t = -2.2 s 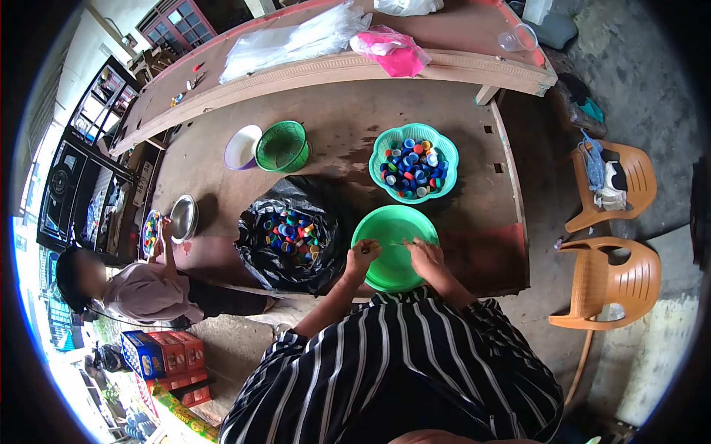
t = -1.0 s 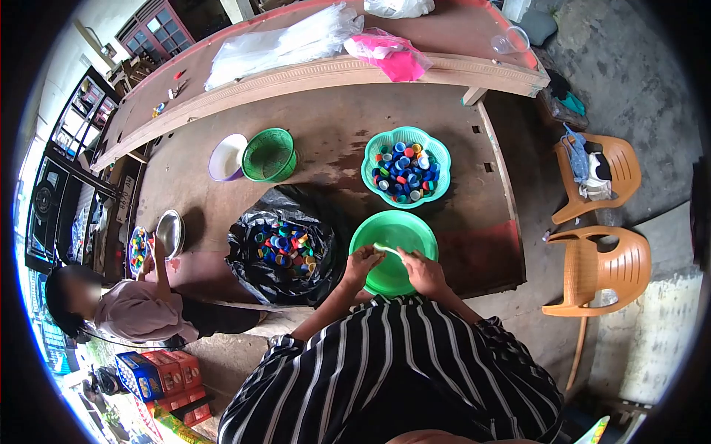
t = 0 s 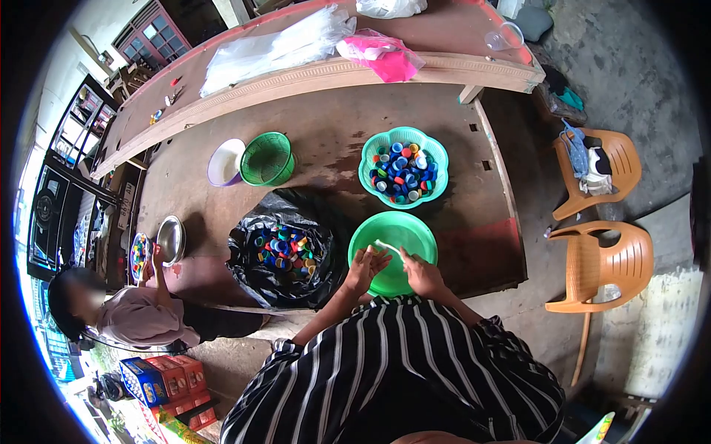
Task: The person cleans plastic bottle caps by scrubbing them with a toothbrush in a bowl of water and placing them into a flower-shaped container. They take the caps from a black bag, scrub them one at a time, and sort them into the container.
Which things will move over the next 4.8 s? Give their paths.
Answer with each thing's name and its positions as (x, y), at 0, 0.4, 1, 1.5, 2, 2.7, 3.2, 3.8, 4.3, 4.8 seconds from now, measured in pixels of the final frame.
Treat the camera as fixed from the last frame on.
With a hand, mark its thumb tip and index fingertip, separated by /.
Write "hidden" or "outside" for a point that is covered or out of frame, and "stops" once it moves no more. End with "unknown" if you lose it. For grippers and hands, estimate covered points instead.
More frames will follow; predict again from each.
white and green toothbrush: (391, 248) (395, 253) (415, 245) (414, 257) (401, 264) (386, 255) (379, 253) (390, 255) (392, 244) (395, 258)
small dark bottle cap: (372, 256) (372, 260) (382, 189) hidden hidden hidden hidden hidden hidden hidden
dark blue bottle cap: hidden hidden hidden hidden hidden (277, 259) (314, 248) (362, 254) (372, 247) (377, 255)
left hand: (369, 243)/(376, 244) (369, 247)/(375, 248) (392, 190)/(383, 172) (300, 251)/(296, 244) (289, 270)/(278, 262) (284, 259)/(272, 255) (320, 250)/(311, 239) (368, 260)/(362, 248) (372, 245)/(376, 242) (369, 246)/(380, 250)
right hand: (409, 265)/(407, 244) (404, 269)/(400, 250) (428, 264)/(424, 245) (428, 272)/(425, 257) (416, 277)/(412, 262) (401, 266)/(393, 251) (391, 265)/(390, 253) (401, 269)/(402, 258) (404, 261)/(401, 243) (402, 276)/(400, 256)

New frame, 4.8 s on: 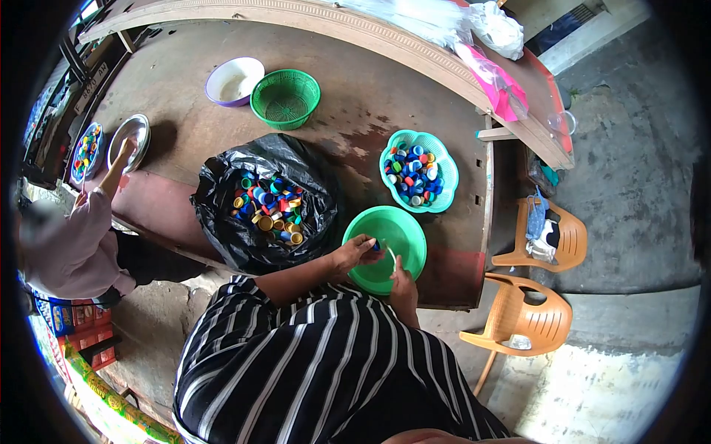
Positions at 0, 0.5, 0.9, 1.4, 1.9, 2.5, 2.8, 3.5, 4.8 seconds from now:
white and green toothbrush: (392, 255) (402, 249) (397, 253) (409, 250) (391, 249) (388, 243) (390, 251) (381, 254) (389, 251)
dark blue bottle cap: (375, 246) (373, 239) (378, 241) (407, 185) hidden hidden hidden hidden hidden
left hand: (373, 235)/(378, 241) (379, 244)/(378, 231) (379, 249)/(380, 235) (409, 193)/(414, 172) (294, 205)/(297, 198) (368, 224)/(367, 229) (378, 233)/(377, 238) (377, 229)/(379, 228) (374, 247)/(371, 232)
right hand: (394, 274)/(397, 254) (405, 273)/(411, 254) (401, 272)/(404, 252) (413, 268)/(415, 253) (396, 261)/(398, 242) (393, 267)/(399, 246) (392, 276)/(398, 254) (394, 269)/(397, 251) (399, 266)/(398, 248)

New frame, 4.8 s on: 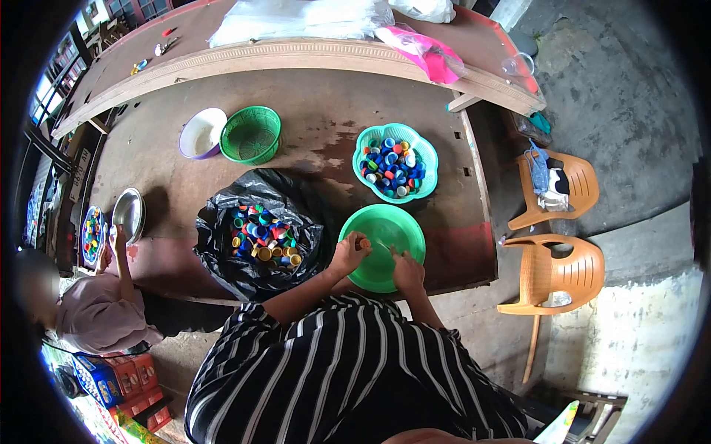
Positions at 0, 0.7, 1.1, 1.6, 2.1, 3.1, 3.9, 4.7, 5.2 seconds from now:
gold bottle cap: (363, 243) (366, 249) (364, 249) (366, 244) (352, 182) hidden hidden hidden hidden
left hand: (370, 248)/(363, 234) (372, 254)/(366, 243) (371, 255)/(366, 243) (371, 249)/(368, 239) (356, 193)/(356, 176) (281, 222)/(276, 220) (356, 235)/(364, 236) (357, 228)/(368, 232) (354, 229)/(362, 231)
right hand: (400, 260)/(395, 242) (396, 274)/(394, 253) (401, 275)/(398, 256) (403, 278)/(400, 259) (403, 273)/(403, 254) (385, 264)/(381, 247) (397, 267)/(399, 245) (390, 267)/(394, 244) (393, 261)/(394, 239)

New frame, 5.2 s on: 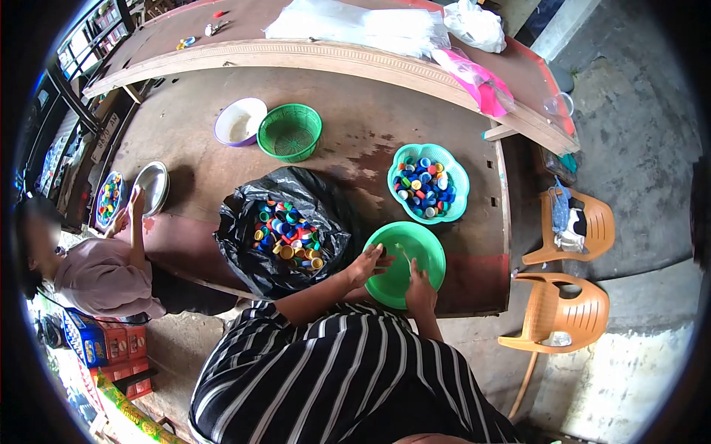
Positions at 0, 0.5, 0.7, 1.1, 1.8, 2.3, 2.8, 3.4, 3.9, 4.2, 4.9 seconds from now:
white and green toothbrush: (405, 256) (408, 257) (405, 262) (400, 256) (402, 263) (400, 266) (402, 261) (402, 264) (426, 267) (421, 270) (404, 258)
black bottle cap: (381, 252) (386, 254) (388, 256) (385, 254) (384, 252) (387, 251) (387, 254) (382, 255) (395, 260) hidden hidden
left hand: (381, 242)/(387, 245) (386, 243)/(392, 248) (386, 243)/(392, 248) (385, 244)/(389, 246) (388, 247)/(389, 245) (389, 249)/(392, 244) (388, 246)/(393, 244) (395, 262)/(390, 252) (398, 263)/(399, 253) (428, 201)/(431, 180) (298, 229)/(292, 232)
right hand: (412, 279)/(417, 258) (413, 282)/(420, 262) (410, 285)/(415, 264) (408, 281)/(412, 260) (408, 282)/(409, 266) (412, 282)/(412, 263) (410, 282)/(411, 265) (413, 287)/(413, 269) (432, 288)/(434, 273) (427, 290)/(428, 276) (411, 276)/(412, 258)

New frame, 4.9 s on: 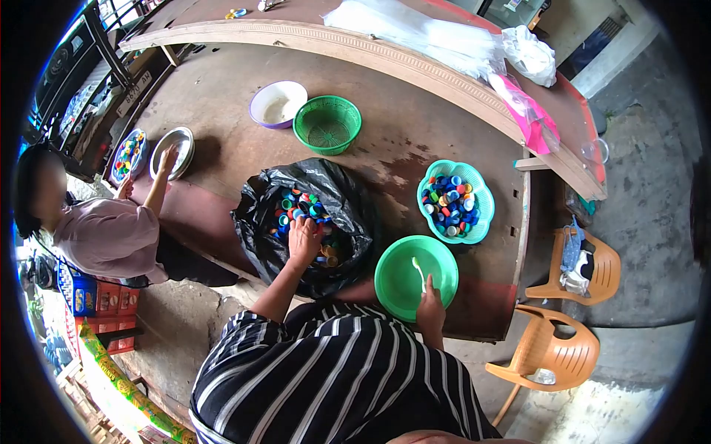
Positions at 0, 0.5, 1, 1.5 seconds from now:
red bottle cap: hidden (346, 224) (405, 273) (398, 266)
left hand: (320, 224)/(314, 225) (343, 220)/(341, 223) (402, 264)/(408, 265) (401, 262)/(403, 258)
right hand: (423, 291)/(427, 274) (420, 294)/(423, 285) (425, 300)/(428, 292) (426, 294)/(433, 279)

